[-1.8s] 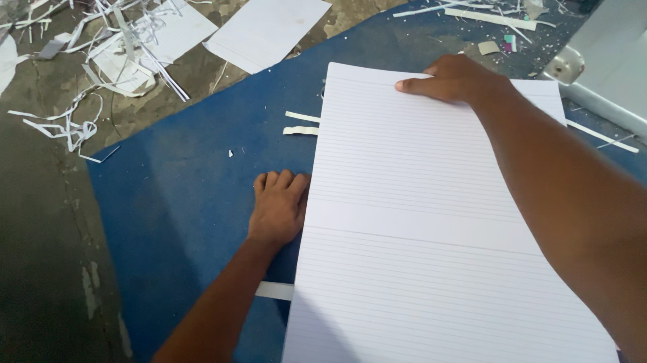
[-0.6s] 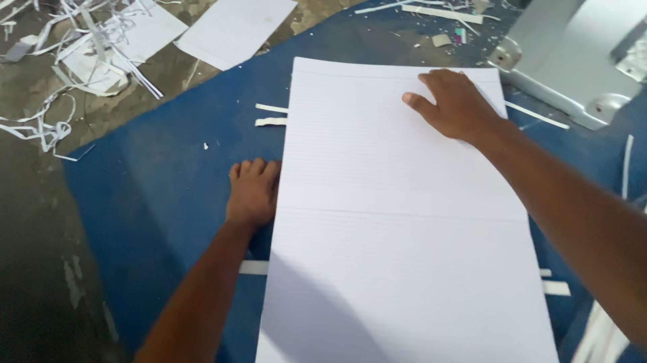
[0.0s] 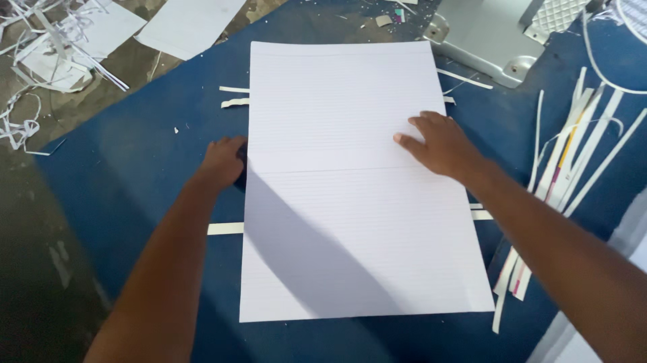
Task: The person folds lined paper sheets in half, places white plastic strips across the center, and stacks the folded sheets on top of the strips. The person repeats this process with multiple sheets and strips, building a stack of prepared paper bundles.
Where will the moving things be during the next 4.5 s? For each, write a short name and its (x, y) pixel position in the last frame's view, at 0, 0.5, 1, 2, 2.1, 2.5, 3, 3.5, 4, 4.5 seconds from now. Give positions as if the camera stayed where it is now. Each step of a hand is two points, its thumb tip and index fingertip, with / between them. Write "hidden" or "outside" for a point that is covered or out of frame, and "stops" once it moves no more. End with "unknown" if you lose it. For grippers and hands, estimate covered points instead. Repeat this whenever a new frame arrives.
left hand: (236, 156)/(246, 142) (257, 138)/(260, 153) (226, 170)/(212, 169) (249, 264)/(270, 237) (247, 263)/(269, 233) (239, 272)/(266, 240) (230, 275)/(267, 241) (229, 270)/(269, 239) (225, 274)/(271, 242) (202, 283)/(259, 279)
right hand: (397, 138)/(412, 118) (434, 154)/(445, 173) (487, 156)/(486, 171) (478, 254)/(439, 243) (477, 256)/(439, 240) (478, 258)/(440, 240) (474, 248)/(436, 232) (481, 258)/(440, 243) (482, 253)/(440, 238) (509, 258)/(457, 264)

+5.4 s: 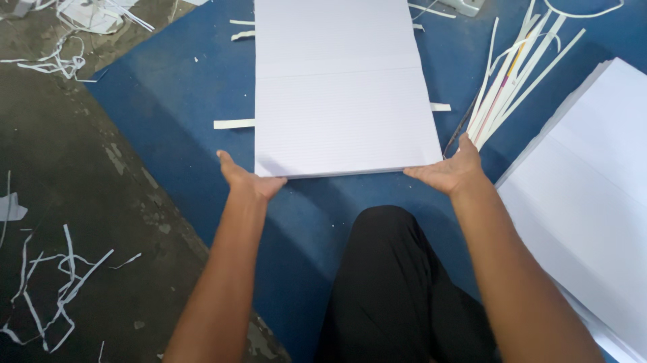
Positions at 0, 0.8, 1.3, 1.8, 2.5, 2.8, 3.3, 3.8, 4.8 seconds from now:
left hand: (216, 154)/(264, 152) (248, 151)/(283, 128) (262, 148)/(288, 152) (260, 146)/(252, 154) (278, 162)/(247, 145) (290, 150)/(261, 122) (440, 132)/(435, 111) (505, 173)/(503, 164) (494, 140)/(490, 142)
right hand: (467, 136)/(421, 147) (451, 134)/(403, 136) (439, 136)/(405, 145) (430, 151)/(431, 154) (423, 157)/(440, 157) (442, 146)/(462, 149) (534, 155)/(527, 153) (566, 194)/(550, 212) (558, 197)/(544, 212)

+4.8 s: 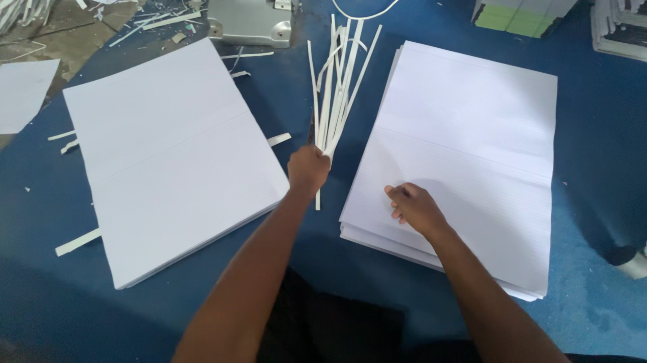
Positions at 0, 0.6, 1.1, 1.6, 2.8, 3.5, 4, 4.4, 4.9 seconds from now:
white strip with pink and yellow edge: (333, 94) (326, 103) (311, 125) (249, 155) (197, 187) (180, 196) (188, 201) stops
left hand: (322, 158)/(323, 160) (297, 155)/(301, 155) (244, 181)/(251, 184) (140, 212)/(148, 216) (41, 276)/(53, 270) (25, 273)/(27, 265) (39, 278)/(44, 270) (48, 275)/(51, 268) (50, 277)/(54, 271)
right hand: (386, 186)/(390, 200) (326, 156)/(324, 164) (303, 139)/(297, 139) (283, 129)/(279, 135) (277, 139)/(272, 136) (274, 150)/(271, 149) (264, 142)/(280, 152) (263, 153)/(273, 152) (266, 155)/(275, 152)

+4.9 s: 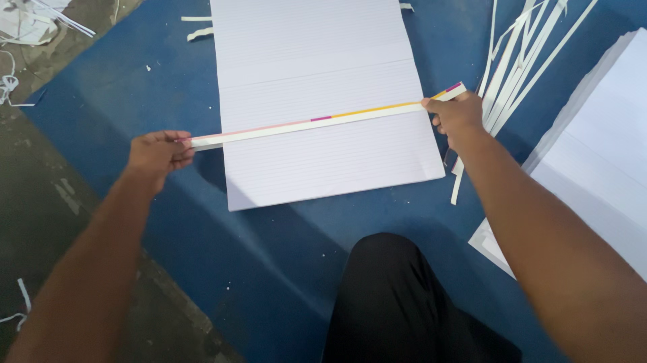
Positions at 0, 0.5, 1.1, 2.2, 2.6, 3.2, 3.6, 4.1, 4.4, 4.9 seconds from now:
white strip with pink and yellow edge: (320, 122) (321, 121) (320, 118) (334, 116) stops
white strip with thin pink edge: hidden hidden hidden (527, 61) (531, 65) (549, 28) (539, 27) (498, 15) (434, 12) (378, 2)
left hand: (184, 143)/(187, 139) (193, 146)/(195, 141) (177, 134)/(173, 132) (320, 90)/(318, 83) (406, 113)/(400, 106) (497, 105)/(477, 119) (488, 81)/(463, 94) (424, 58)/(417, 66) (343, 32)/(339, 41) (221, 12)/(220, 15)
right hand: (424, 103)/(434, 104) (423, 102)/(435, 107) (449, 77)/(454, 97) (458, 156)/(473, 160) (468, 145)/(473, 152) (486, 92)/(490, 104) (488, 64)/(489, 76) (465, 32)/(465, 42) (466, 4)/(464, 4) outside

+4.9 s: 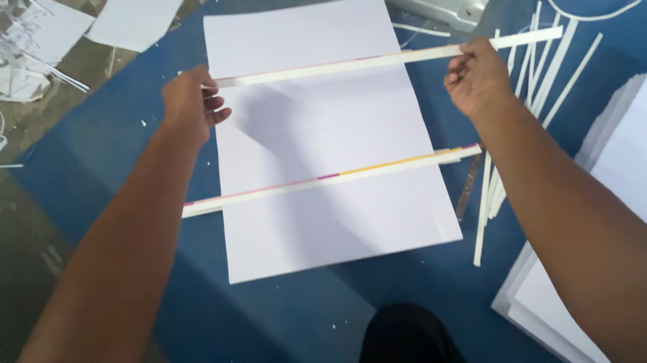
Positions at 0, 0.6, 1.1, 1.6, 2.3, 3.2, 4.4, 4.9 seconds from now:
white strip with thin pink edge: (369, 63) (316, 55) (310, 53) (309, 61) (304, 62) stops
left hand: (212, 82)/(211, 84) (178, 62)/(170, 63) (178, 58)/(177, 63) (181, 68)/(180, 77) (270, 31)/(273, 32) (546, 226)/(532, 222) (501, 287)/(497, 270) outside
right hand: (466, 44)/(466, 50) (440, 36)/(439, 43) (428, 34)/(429, 36) (453, 41)/(456, 44) (489, 58)/(482, 59) outside/(635, 241) outside outside

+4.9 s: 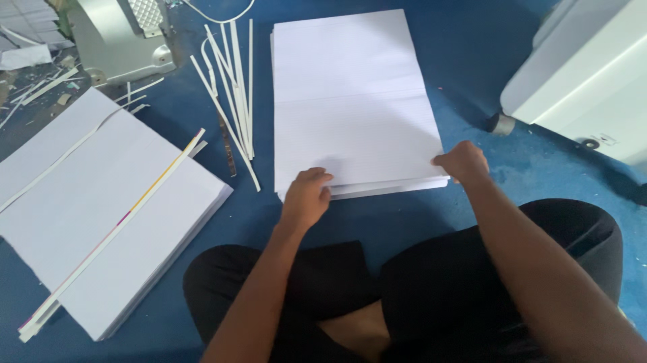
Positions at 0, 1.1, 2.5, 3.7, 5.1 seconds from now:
left hand: (326, 188)/(330, 176) (354, 194)/(350, 180) (380, 177)/(377, 170) (421, 165)/(422, 155) (388, 96)/(398, 111)
right hand: (434, 163)/(451, 166) (440, 149)/(445, 160) (435, 154)/(435, 173) (441, 160)/(440, 178) (409, 163)/(413, 166)

